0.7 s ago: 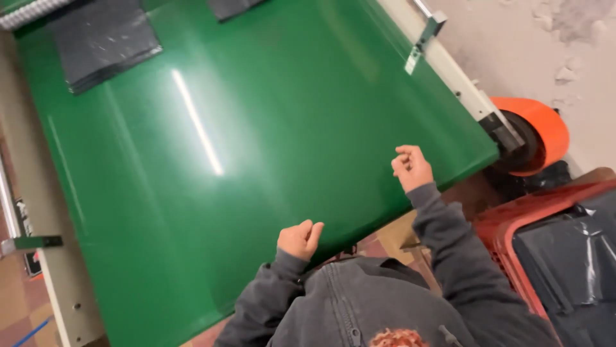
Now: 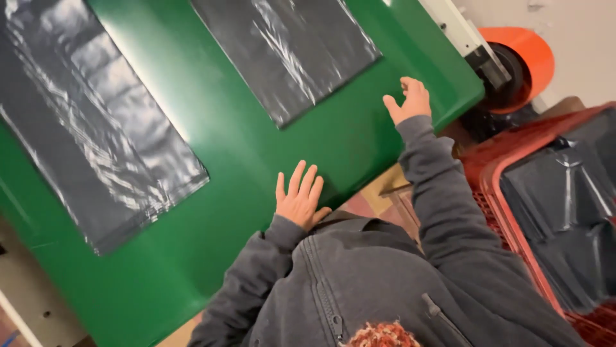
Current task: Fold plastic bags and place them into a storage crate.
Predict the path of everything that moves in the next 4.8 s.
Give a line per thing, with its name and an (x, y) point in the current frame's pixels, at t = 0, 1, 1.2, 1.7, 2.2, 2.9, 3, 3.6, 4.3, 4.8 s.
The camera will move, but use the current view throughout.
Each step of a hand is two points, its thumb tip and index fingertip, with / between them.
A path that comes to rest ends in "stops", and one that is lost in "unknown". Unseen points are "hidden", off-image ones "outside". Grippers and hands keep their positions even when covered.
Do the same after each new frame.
dark gray plastic bag: (287, 43) (305, 109) (280, 101) (281, 92) (272, 82) (295, 71) (298, 82) (325, 97) (321, 101) (321, 101)
dark gray plastic bag: (91, 120) (91, 120) (91, 120) (91, 120) (91, 120) (91, 120) (91, 120) (91, 120) (91, 120) outside
left hand: (328, 209)/(317, 177) (295, 211)/(293, 201) (249, 179)/(246, 172) (194, 59)/(186, 62) (234, 82)/(258, 73) (282, 136)/(267, 115) (281, 142)/(275, 130) (286, 88)/(281, 96) (195, 278)/(152, 257) (164, 282)/(151, 277)
right hand: (386, 98)/(402, 79) (409, 126)/(404, 116) (393, 107)/(379, 103) (275, 3)/outside (267, 18)/(260, 5) (311, 108)/(291, 86) (300, 131)/(277, 104) (341, 107)/(331, 100) (213, 218)/(200, 205) (165, 269)/(130, 263)

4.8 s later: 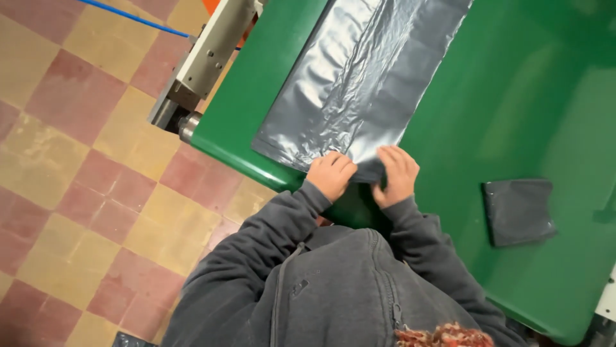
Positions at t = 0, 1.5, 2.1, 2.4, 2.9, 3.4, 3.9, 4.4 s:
dark gray plastic bag: (519, 212) (519, 212) (519, 212) (519, 212) (519, 212) (506, 206) (476, 202) (492, 255)
dark gray plastic bag: (364, 72) (371, 120) (367, 145) (373, 158) (372, 161) (494, 194) (462, 192) (459, 220)
left hand: (346, 181)/(352, 170) (357, 53)/(376, 73) (346, 146)/(359, 125) (349, 181)/(346, 178) (402, 152)/(390, 137) (549, 189)/(535, 177) (518, 195)/(519, 177) outside
right hand: (377, 179)/(379, 152) (441, 84)/(449, 72) (414, 181)/(416, 157) (365, 196)/(365, 181) (405, 189)/(404, 190) (579, 231)/(610, 241) (541, 225)/(591, 229) (578, 337)/(598, 333)

